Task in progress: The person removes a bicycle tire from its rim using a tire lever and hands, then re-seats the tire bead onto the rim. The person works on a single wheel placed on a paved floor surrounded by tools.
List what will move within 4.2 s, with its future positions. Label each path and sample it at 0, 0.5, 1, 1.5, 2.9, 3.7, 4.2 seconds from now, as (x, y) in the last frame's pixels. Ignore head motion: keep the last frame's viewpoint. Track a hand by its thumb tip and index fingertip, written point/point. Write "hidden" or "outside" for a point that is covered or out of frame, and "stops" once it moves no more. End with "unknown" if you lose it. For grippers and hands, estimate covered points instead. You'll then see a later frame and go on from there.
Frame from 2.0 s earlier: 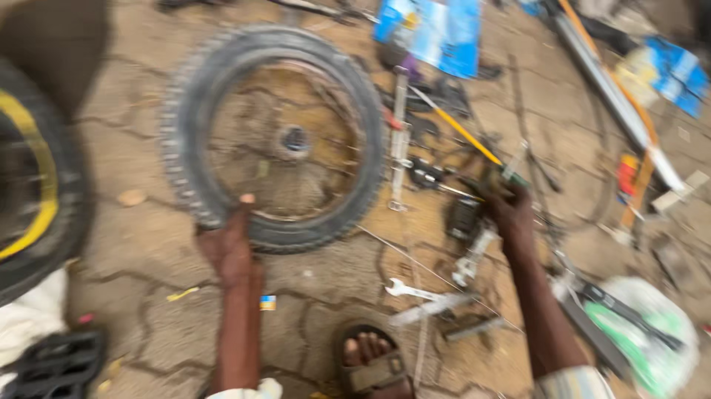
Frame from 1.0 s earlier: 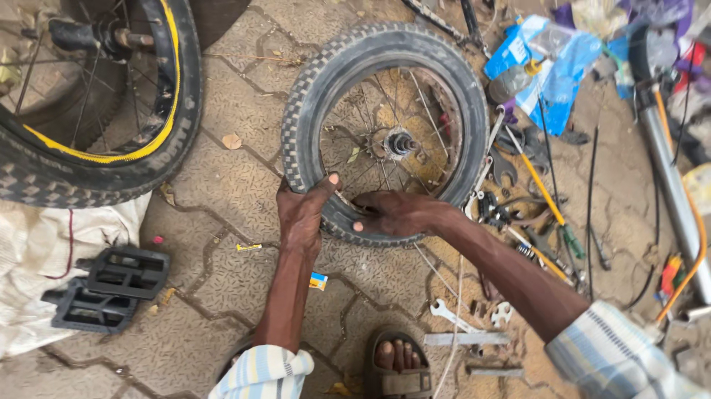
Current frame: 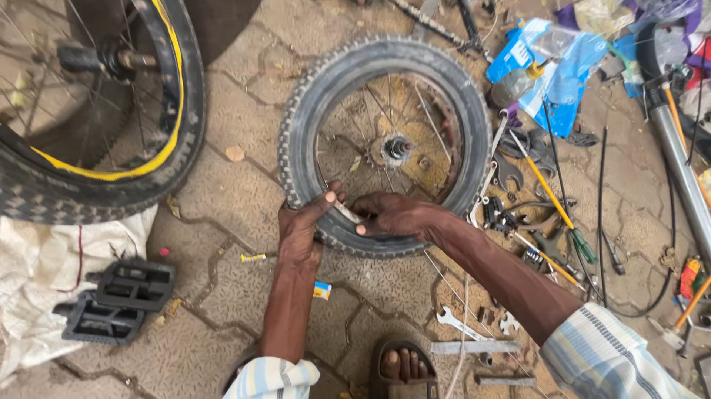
left hand: (333, 199)/(324, 181) (335, 194)/(324, 171) (331, 179)/(321, 159) (334, 165)/(325, 151) (326, 155)/(315, 145) (405, 45)/outside (419, 67)/outside
right hand: (352, 239)/(349, 221) (348, 236)/(349, 220) (346, 224)/(349, 202) (370, 222)/(376, 208) (345, 230)/(356, 229) (444, 271)/(443, 265) (498, 292)/(496, 284)

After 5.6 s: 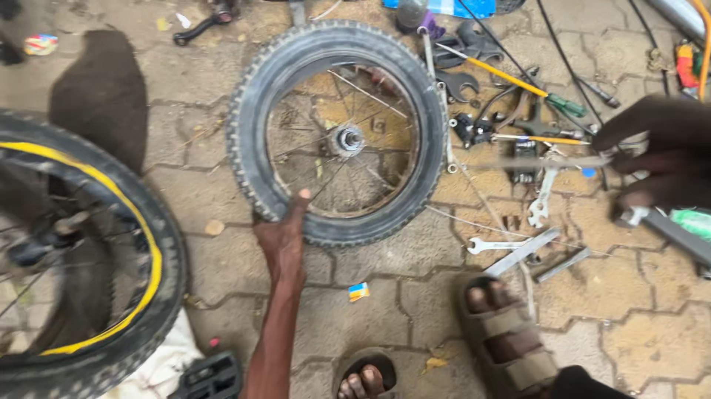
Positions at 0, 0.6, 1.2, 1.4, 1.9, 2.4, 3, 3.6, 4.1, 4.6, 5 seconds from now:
metal tire lever with brown handle: (589, 162) (382, 222) (374, 213) (362, 210) (325, 261) (333, 265) (395, 226) (375, 203) (373, 259) (376, 230) (410, 201)
left hand: (303, 196)/(286, 194) (295, 197)/(271, 199) (289, 189)/(274, 189) (290, 191)/(276, 190) (294, 194)/(269, 187) (289, 215)/(278, 196) (293, 211)/(276, 197) (295, 213)/(276, 201) (294, 205)/(273, 191) (282, 192)/(264, 174) (278, 183)/(265, 168)
right hand: (620, 191)/(592, 144) (389, 227)/(389, 228) (384, 218)/(379, 218) (369, 215)/(362, 215) (325, 287)/(318, 239) (331, 286)/(331, 262) (402, 234)/(397, 228) (379, 202)/(369, 204) (390, 292)/(366, 268) (411, 251)/(373, 234) (424, 212)/(393, 207)

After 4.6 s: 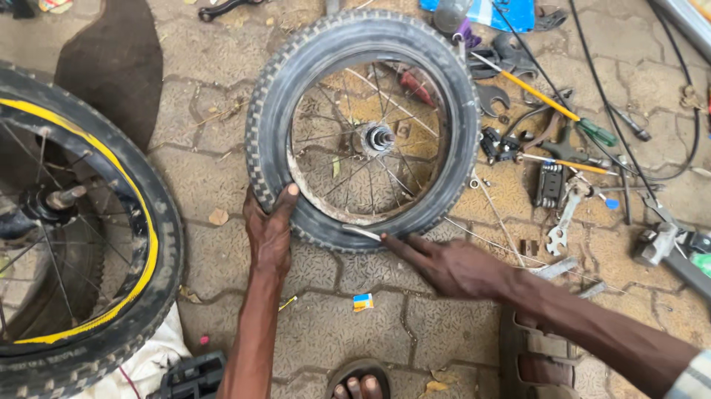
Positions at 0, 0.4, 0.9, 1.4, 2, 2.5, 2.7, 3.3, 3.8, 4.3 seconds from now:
metal tire lever with brown handle: (389, 241) (431, 215) (410, 199) (381, 264) (394, 265) (430, 204) (425, 201) (399, 264) (407, 243) (394, 245)
left hand: (296, 190)/(278, 169) (292, 180)/(279, 163) (290, 173)/(273, 150) (296, 173)/(280, 154) (296, 184)/(285, 172) (287, 163)/(280, 157) (287, 164)/(280, 157) (292, 158)/(287, 154) (289, 114)/(255, 104) (289, 104)/(251, 98)
right hand: (423, 267)/(384, 244) (445, 228)/(411, 219) (416, 200)/(399, 208) (392, 299)/(376, 274) (417, 287)/(388, 263) (441, 212)/(420, 209) (436, 207)/(411, 208) (416, 291)/(393, 269) (416, 258)/(397, 224) (409, 267)/(400, 243)

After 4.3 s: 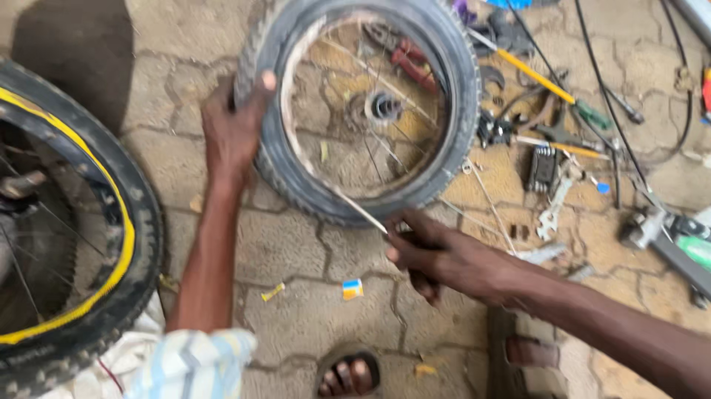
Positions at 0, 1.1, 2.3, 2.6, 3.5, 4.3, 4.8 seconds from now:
metal tire lever with brown handle: (384, 231) (386, 251) (420, 178) (419, 181) (414, 190) (378, 245) (406, 186)
left hand: (272, 81)/(231, 75) (303, 163)/(288, 156) (342, 191)/(308, 173) (345, 191)/(305, 173) (333, 178)/(304, 168) (333, 175)/(307, 167) (321, 164)/(282, 161)
right hand: (400, 254)/(390, 229) (411, 306)/(387, 262) (443, 179)/(412, 174) (412, 199)/(394, 182) (435, 205)/(421, 193) (389, 270)/(369, 260) (424, 202)/(416, 185)

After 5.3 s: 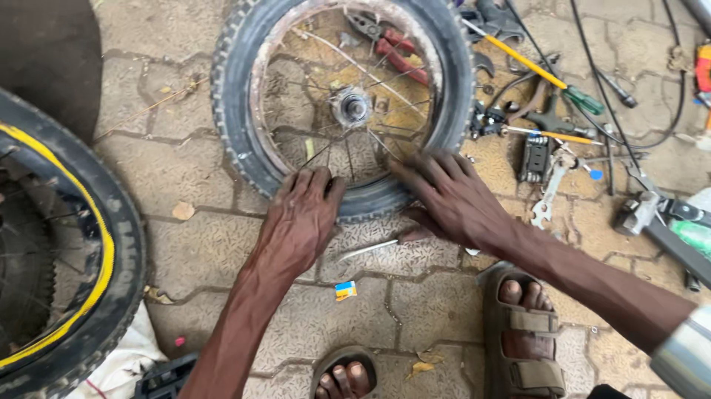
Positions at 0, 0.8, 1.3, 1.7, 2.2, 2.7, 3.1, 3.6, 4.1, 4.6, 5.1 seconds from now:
metal tire lever with brown handle: (391, 243) (391, 243) (391, 243) (391, 243) (391, 243) (392, 245) (397, 200) (399, 181) (381, 171) (338, 239) (386, 206)
left hand: (334, 225)/(339, 183) (331, 203)/(343, 206) (324, 199)/(339, 201) (323, 205)/(340, 169) (278, 161)/(236, 168) (319, 171)/(312, 179) (320, 181)/(298, 172) (318, 177)/(301, 166) (315, 179)/(300, 169) (302, 176)/(297, 167) (278, 147)/(263, 143)
right hand: (405, 232)/(401, 165) (410, 209)/(394, 188) (402, 207)/(388, 197) (383, 209)/(380, 188) (372, 183)/(383, 165) (413, 246)/(398, 231) (413, 219)/(399, 200) (410, 172)/(403, 199) (389, 169)/(373, 171) (340, 263)/(335, 254) (389, 221)/(374, 202)

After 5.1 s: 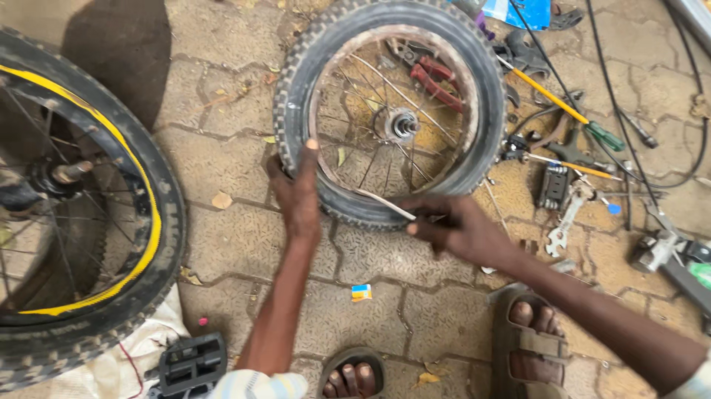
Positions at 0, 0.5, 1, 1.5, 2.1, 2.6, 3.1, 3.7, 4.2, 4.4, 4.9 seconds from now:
metal tire lever with brown handle: (410, 217) (402, 188) (355, 240) (396, 234) (411, 193) (362, 238) (372, 233) (382, 206) (388, 204) (396, 188) (411, 206)
left hand: (316, 152)/(299, 149) (342, 183)/(326, 173) (335, 179)/(326, 176) (319, 169)/(320, 167) (342, 182)/(317, 169) (341, 179)/(319, 174) (332, 165)/(308, 148) (325, 169)/(313, 165) (325, 167)/(309, 160) (325, 169)/(314, 164) (313, 146)/(310, 151)
right hand: (412, 232)/(398, 213) (409, 194)/(394, 194) (348, 259)/(346, 241) (391, 251)/(386, 229) (418, 198)/(398, 198) (358, 261)/(350, 238) (378, 270)/(365, 242) (374, 230)/(388, 211) (379, 219)/(369, 206) (384, 192)/(384, 191) (416, 220)/(404, 216)

